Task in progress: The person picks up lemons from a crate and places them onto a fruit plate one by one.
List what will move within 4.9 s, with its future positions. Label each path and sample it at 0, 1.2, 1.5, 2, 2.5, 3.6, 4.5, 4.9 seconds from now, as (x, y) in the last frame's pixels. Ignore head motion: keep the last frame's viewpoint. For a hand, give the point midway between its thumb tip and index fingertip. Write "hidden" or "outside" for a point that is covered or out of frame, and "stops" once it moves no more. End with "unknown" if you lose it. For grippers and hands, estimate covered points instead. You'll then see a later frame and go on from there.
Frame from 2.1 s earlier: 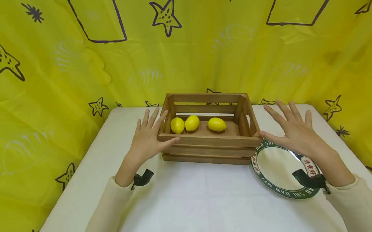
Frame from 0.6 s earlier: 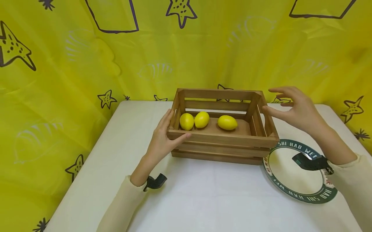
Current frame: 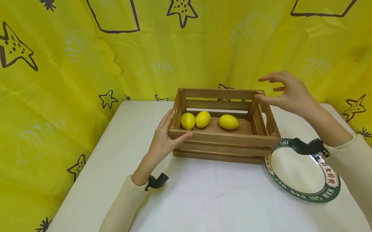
right hand: (262, 89) (238, 87) (226, 89) (217, 106) (220, 115) (228, 125) (232, 131) (229, 127)

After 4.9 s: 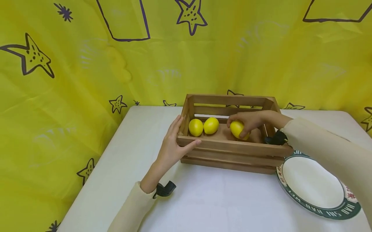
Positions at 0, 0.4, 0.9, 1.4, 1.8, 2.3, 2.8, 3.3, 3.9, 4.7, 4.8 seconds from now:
yellow lemon: (239, 130) (233, 125) (229, 119) (230, 117) (238, 114) (251, 116) (270, 114) (292, 114) (312, 124) (306, 152) (304, 155)
right hand: (238, 133) (231, 128) (227, 121) (227, 120) (234, 116) (245, 118) (263, 116) (287, 115) (309, 125) (303, 151) (302, 155)

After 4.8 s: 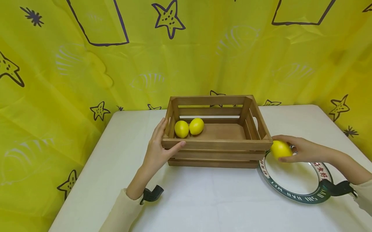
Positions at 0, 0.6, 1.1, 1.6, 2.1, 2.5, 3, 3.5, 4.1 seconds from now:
right hand: (280, 150) (277, 154) (279, 153) (280, 149) (283, 137) (286, 132) (280, 123) (269, 111) (256, 95)

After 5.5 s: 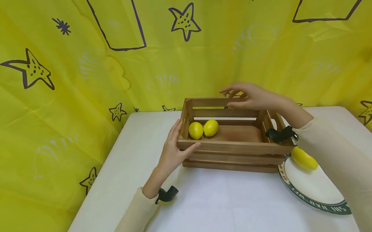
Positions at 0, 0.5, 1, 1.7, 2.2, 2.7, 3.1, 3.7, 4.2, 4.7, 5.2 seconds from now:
yellow lemon: (210, 128) (210, 128) (210, 128) (210, 128) (216, 131) (222, 134) (221, 130) (220, 127) (213, 123) (209, 120) (210, 119)
right hand: (228, 99) (213, 106) (203, 110) (209, 127) (215, 135) (220, 138) (220, 134) (219, 130) (211, 127) (208, 126) (207, 124)

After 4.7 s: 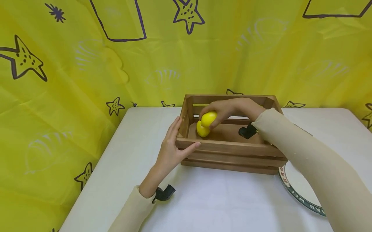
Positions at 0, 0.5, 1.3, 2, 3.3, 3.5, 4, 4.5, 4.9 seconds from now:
yellow lemon: (210, 119) (211, 118) (227, 117) (250, 117) (314, 128) (320, 133) (329, 147) (335, 152) (328, 156)
right hand: (208, 124) (208, 123) (224, 123) (244, 122) (304, 131) (310, 135) (322, 147) (330, 149) (325, 152)

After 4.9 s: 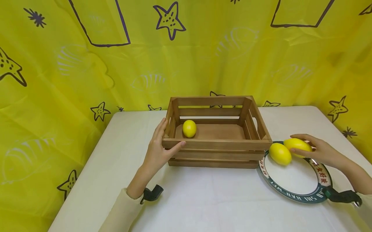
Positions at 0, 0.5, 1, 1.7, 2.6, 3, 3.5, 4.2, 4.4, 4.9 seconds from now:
yellow lemon: (298, 148) (289, 150) (289, 150) (289, 150) (289, 150) (289, 150) (289, 150) hidden hidden hidden
right hand: (296, 145) (295, 145) (297, 143) (289, 129) (252, 112) (237, 105) (215, 99) (195, 106) (188, 111) (187, 122)

